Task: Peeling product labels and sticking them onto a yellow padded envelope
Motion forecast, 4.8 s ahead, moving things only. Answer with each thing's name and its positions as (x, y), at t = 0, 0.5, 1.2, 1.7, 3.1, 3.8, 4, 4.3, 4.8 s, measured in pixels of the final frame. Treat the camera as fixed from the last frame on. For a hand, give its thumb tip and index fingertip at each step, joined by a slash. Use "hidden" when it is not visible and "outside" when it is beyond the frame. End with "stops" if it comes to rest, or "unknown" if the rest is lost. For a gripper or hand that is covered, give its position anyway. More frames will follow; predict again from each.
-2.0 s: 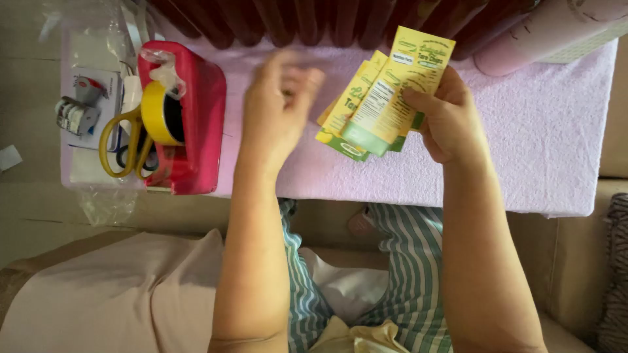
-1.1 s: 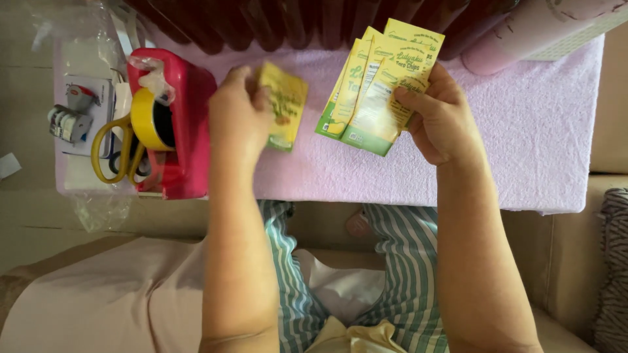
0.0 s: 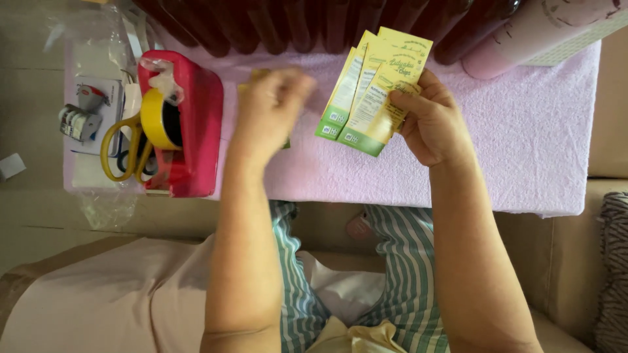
stack of nutrition facts labels: (383, 93) (386, 93) (398, 88) (403, 73) (375, 96) (380, 90) (387, 87) (394, 86) (381, 90)
yellow Taro Chips label: (303, 97) (271, 112) (271, 112) (271, 112) (271, 112) hidden hidden hidden hidden
yellow Taro Chips label: hidden hidden hidden hidden hidden (337, 62) (339, 61) (280, 76) (286, 109)
left hand: (311, 81)/(309, 77) (347, 88)/(352, 91) (385, 97)/(388, 91) (406, 115)/(408, 85) (368, 102)/(374, 111) (356, 80)/(346, 87) (329, 75)/(334, 77) (253, 83)/(260, 57) (278, 115)/(295, 111)
right hand: (393, 95)/(391, 67) (408, 89)/(405, 65) (405, 91)/(408, 68) (409, 93)/(399, 80) (384, 84)/(389, 57) (391, 78)/(395, 66) (403, 80)/(406, 65) (409, 77)/(414, 61) (398, 82)/(398, 69)

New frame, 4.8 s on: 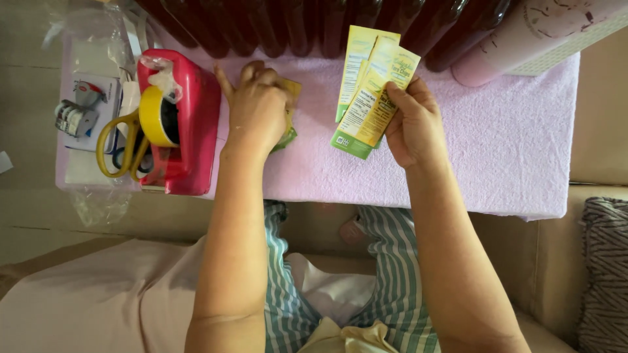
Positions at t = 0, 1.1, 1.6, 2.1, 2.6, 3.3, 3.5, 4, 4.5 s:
stack of nutrition facts labels: (375, 93) (368, 92) (373, 93) (366, 94) (339, 103) (316, 106) stops
yellow Taro Chips label: (283, 110) (251, 128) stops
yellow envelope pouch: outside outside outside outside outside outside outside outside (416, 127)
left hand: (274, 116)/(291, 113) (321, 76)/(312, 49) (345, 87)/(336, 47) (363, 105)/(351, 86) (313, 99)/(304, 64) (281, 110)/(263, 79) (286, 110)/(261, 72) (288, 97)/(269, 61) (283, 100)/(277, 68)
right hand: (392, 86)/(391, 73) (393, 82)/(391, 73) (392, 82)/(397, 63) (416, 77)/(395, 70) (355, 109)/(359, 82) (336, 103)/(346, 77) (335, 86)/(349, 62) outside (520, 142)/(530, 114)

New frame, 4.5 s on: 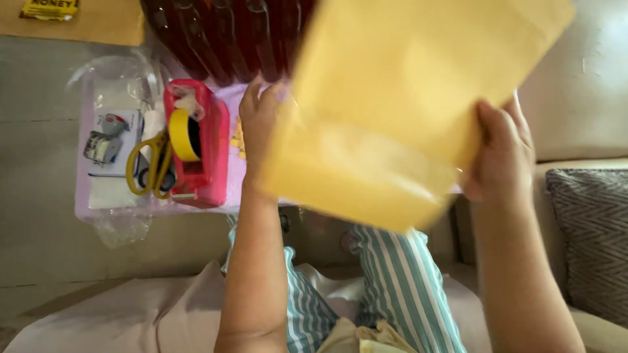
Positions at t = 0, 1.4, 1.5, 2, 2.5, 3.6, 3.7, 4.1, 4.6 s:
yellow Taro Chips label: (255, 145) (255, 145) (255, 145) (268, 139) (283, 139) (353, 135) (356, 134) (351, 128) (390, 166)
yellow envelope pouch: (407, 103) (407, 170) stops
left hand: (289, 110)/(282, 85) (273, 143)/(246, 114) (274, 144)/(246, 116) (276, 144)/(249, 116) (269, 124)/(270, 103) (332, 121)/(335, 100) (334, 121)/(337, 99) (331, 116)/(329, 93) (375, 141)/(377, 136)
right hand: (482, 109)/(486, 88) (387, 173)/(391, 132) (375, 187)/(381, 138) (373, 190)/(379, 141) (373, 188)/(378, 140) (415, 130)/(395, 113) (398, 141)/(383, 122) (400, 146)/(381, 133) (393, 139)/(397, 138)

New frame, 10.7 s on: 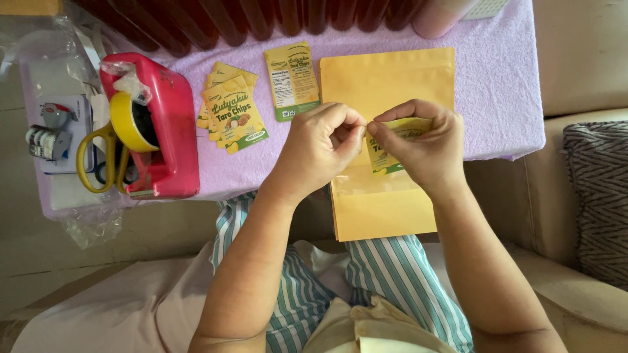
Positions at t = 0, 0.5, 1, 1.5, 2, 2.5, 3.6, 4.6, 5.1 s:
yellow Taro Chips label: (394, 144) (395, 142) (394, 145) (395, 151) (395, 148) (397, 148) (392, 127) (367, 99) (382, 92)
left hand: (360, 126)/(360, 130) (361, 125)/(359, 132) (360, 125)/(361, 134) (363, 132)/(363, 143) (360, 131)/(361, 136) (357, 134)/(358, 142) (364, 127)/(364, 132) (353, 118)/(355, 123) (355, 104)/(355, 110)
right hand: (370, 128)/(377, 121) (372, 125)/(379, 118) (370, 130)/(377, 121) (367, 135)/(377, 125) (368, 132)/(377, 125) (371, 135)/(375, 126) (367, 124)/(408, 81) (394, 119)/(389, 113) (403, 118)/(392, 114)

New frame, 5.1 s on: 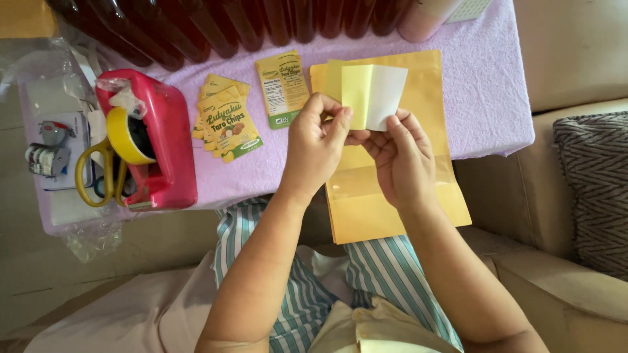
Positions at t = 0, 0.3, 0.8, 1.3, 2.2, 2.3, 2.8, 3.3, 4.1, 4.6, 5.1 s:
yellow Taro Chips label: (371, 96) (371, 100) (370, 101) (377, 134) (382, 120) stops
left hand: (345, 109)/(345, 115) (343, 107)/(338, 78) (363, 119)/(366, 97) (368, 129)/(361, 133) (368, 129)/(370, 116) (367, 134)/(370, 118) (368, 139)/(370, 120) stops
right hand: (393, 121)/(382, 117) (390, 126)/(377, 114) (394, 126)/(375, 108) (374, 132)/(381, 136) (393, 131)/(398, 116) stops

